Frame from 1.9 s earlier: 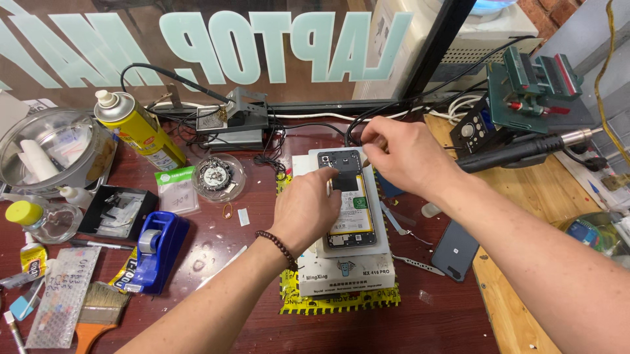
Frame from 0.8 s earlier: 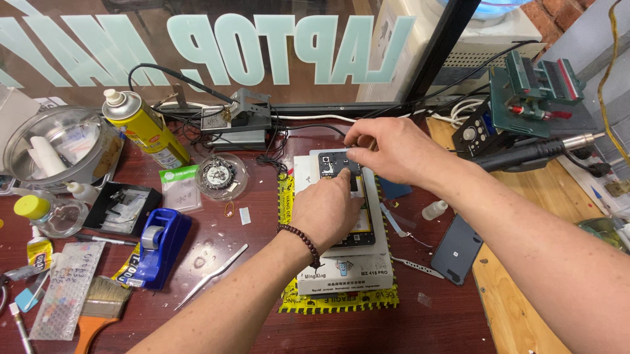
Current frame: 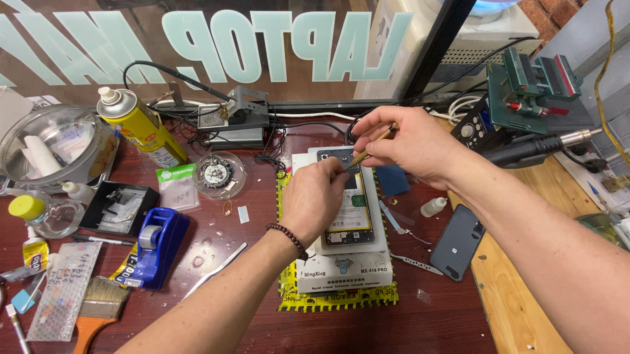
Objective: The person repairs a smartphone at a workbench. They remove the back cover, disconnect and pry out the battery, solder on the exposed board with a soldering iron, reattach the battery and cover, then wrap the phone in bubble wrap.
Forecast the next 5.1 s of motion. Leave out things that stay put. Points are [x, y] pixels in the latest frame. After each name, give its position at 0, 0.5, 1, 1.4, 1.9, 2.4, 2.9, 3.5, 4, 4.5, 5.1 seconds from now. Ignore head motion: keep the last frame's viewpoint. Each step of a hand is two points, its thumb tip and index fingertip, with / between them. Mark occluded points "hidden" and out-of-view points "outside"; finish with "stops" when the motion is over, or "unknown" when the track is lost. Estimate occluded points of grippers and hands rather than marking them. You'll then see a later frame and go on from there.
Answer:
smartphone with exposed battery: [348, 197] [348, 197] [348, 197] [348, 197] [346, 198] [351, 193] [345, 149] [347, 204] stops
gold precision screwdriver: [372, 146] [403, 142] [403, 155] [419, 143] [403, 164] [390, 182] [410, 200] [397, 124] [361, 142] [352, 141] hidden
left hand: [345, 177]/[341, 177] [297, 178]/[297, 173] [311, 180]/[311, 174] [307, 176]/[307, 170] [329, 184]/[328, 188] [337, 185]/[339, 183] [300, 134]/[311, 142] [334, 185]/[339, 183] [327, 187]/[331, 169] [317, 180]/[308, 167] [321, 173]/[316, 163]
right hand: [365, 145]/[355, 135] [399, 138]/[392, 128] [399, 148]/[394, 137] [428, 127]/[429, 107] [368, 193]/[369, 175] [366, 191]/[369, 178] [384, 167]/[376, 156] [408, 73]/[392, 92] [356, 138]/[358, 127] [340, 148]/[349, 139] [339, 149]/[329, 137]

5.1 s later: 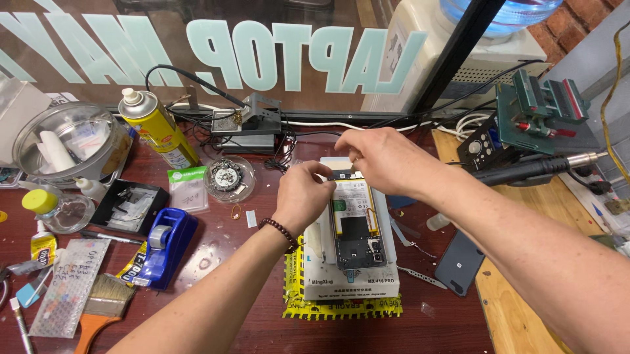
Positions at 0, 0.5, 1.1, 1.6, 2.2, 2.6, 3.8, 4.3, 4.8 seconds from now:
left hand: [332, 184]/[327, 174] [337, 185]/[333, 177] [342, 181]/[343, 174] [336, 178]/[335, 176] [308, 191]/[306, 189] [318, 192]/[311, 191] [329, 175]/[332, 164] [340, 175]/[338, 168] [314, 189]/[310, 188]
right hand: [353, 162]/[343, 150] [347, 155]/[331, 152] [355, 155]/[338, 149] [361, 144]/[354, 137] [351, 149]/[349, 143] [333, 152]/[328, 146] [350, 153]/[335, 146] [357, 148]/[342, 135] [353, 156]/[339, 146]

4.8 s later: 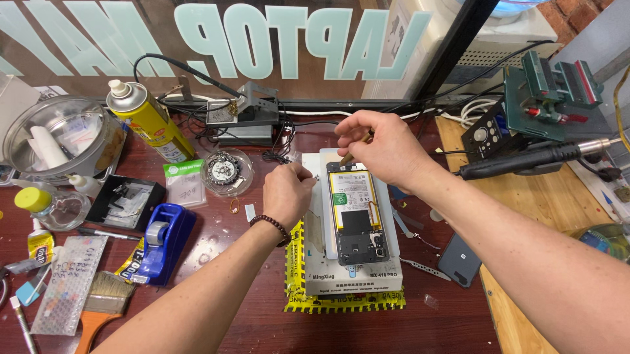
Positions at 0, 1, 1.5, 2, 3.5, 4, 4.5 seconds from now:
gold precision screwdriver: [355, 148] [342, 149] hidden hidden [352, 144] stops
left hand: [313, 181]/[308, 180] [316, 162]/[316, 155] [332, 178]/[325, 159] [330, 177]/[325, 167] stops
right hand: [352, 146]/[338, 135] [334, 149]/[327, 142] [343, 149]/[327, 139] [341, 150]/[330, 141] [349, 145]/[342, 138] [346, 148]/[341, 140] [344, 145]/[338, 140]

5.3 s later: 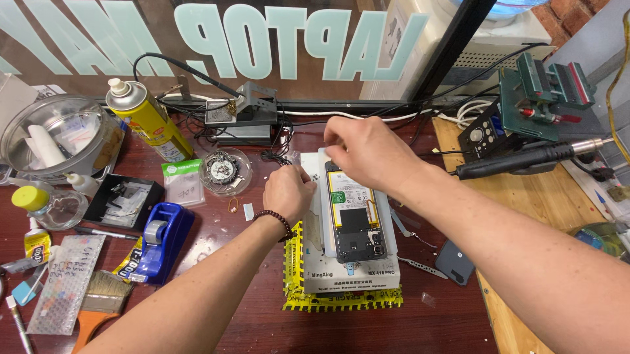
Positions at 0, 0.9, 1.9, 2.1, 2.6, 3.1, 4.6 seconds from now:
gold precision screwdriver: hidden hidden [349, 142] [350, 143] [336, 149] [336, 146] [371, 138]
left hand: [312, 185]/[307, 184] [319, 174]/[318, 171] [308, 171]/[306, 172] [309, 181]/[308, 181] [315, 184]/[308, 184] [312, 183]/[308, 183] [310, 177]/[306, 177]
right hand: [330, 149]/[333, 141] [317, 146]/[301, 140] [348, 136]/[334, 129] [348, 138]/[334, 131] [325, 138]/[334, 135] [327, 133]/[310, 126] [371, 131]/[358, 123]

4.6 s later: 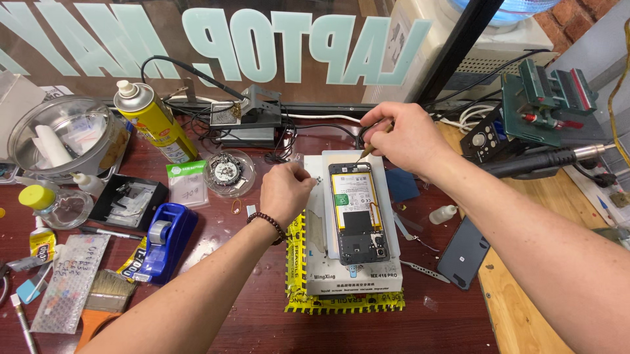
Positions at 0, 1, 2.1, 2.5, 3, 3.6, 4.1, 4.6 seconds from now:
left hand: [312, 180]/[308, 180] [315, 186]/[313, 185] [345, 171]/[344, 162] stops
right hand: [374, 135]/[361, 128] [336, 148]/[333, 142] [371, 137]/[363, 132] [370, 138]/[362, 133] [367, 148]/[353, 141] [367, 144]/[359, 138] stops

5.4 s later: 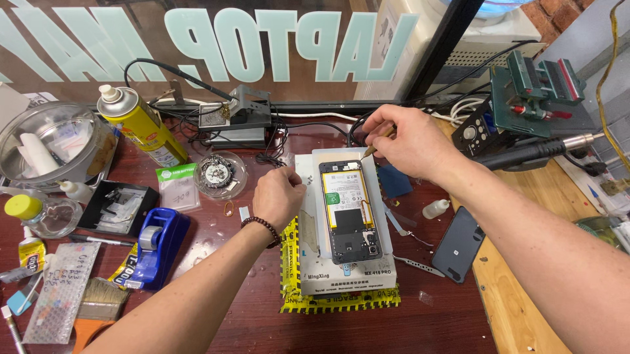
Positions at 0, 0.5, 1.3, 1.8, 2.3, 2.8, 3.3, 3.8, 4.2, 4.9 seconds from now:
gold precision screwdriver: [377, 144] [365, 149] [369, 143] [366, 144] [377, 145] [379, 144] [386, 144] [386, 144] [383, 142] [369, 141]
left hand: [300, 187]/[298, 186] [308, 186]/[305, 182] [326, 155]/[327, 152] [346, 162]/[351, 156] [348, 164]/[351, 158] [349, 164]/[352, 156] [350, 164]/[351, 158] [348, 164]/[348, 157] stops
right hand: [376, 142]/[365, 135] [364, 136]/[361, 130] [364, 132]/[350, 128] [365, 139]/[346, 135] [374, 138]/[360, 132] [376, 137]/[363, 129] [381, 137]/[371, 128] [380, 137]/[371, 126] [377, 136]/[369, 125] [363, 137]/[357, 128]

